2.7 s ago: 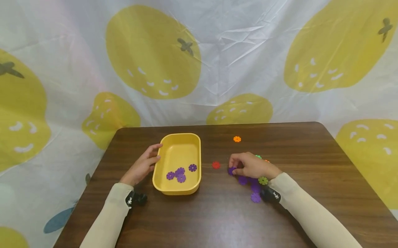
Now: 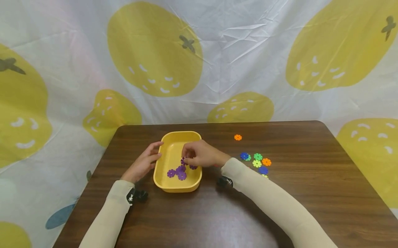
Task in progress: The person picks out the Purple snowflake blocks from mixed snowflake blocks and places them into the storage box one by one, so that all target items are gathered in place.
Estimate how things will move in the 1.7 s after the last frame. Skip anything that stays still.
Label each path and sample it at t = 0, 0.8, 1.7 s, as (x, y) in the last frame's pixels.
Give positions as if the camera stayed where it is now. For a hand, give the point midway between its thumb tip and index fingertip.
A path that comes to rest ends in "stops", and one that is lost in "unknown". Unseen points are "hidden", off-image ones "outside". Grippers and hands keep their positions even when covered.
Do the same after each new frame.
purple snowflake block: (184, 161) (190, 179) (190, 179)
right hand: (187, 159) (189, 161) (202, 151)

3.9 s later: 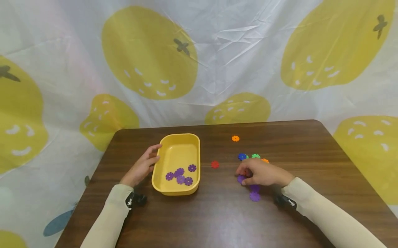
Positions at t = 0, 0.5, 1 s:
purple snowflake block: (242, 179) (240, 177) (236, 173)

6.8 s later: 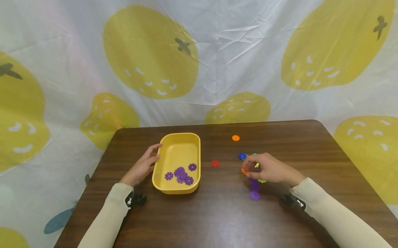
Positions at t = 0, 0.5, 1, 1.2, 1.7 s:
purple snowflake block: (253, 180) (252, 178) (252, 177) (252, 177) (246, 166)
right hand: (244, 170) (251, 175) (250, 175) (251, 176) (243, 166)

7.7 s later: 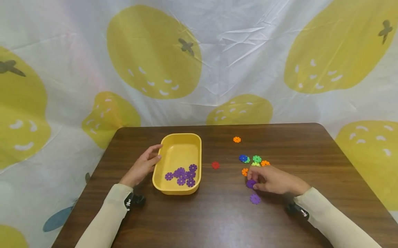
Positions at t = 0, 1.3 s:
purple snowflake block: (251, 183) (215, 165)
right hand: (251, 181) (215, 163)

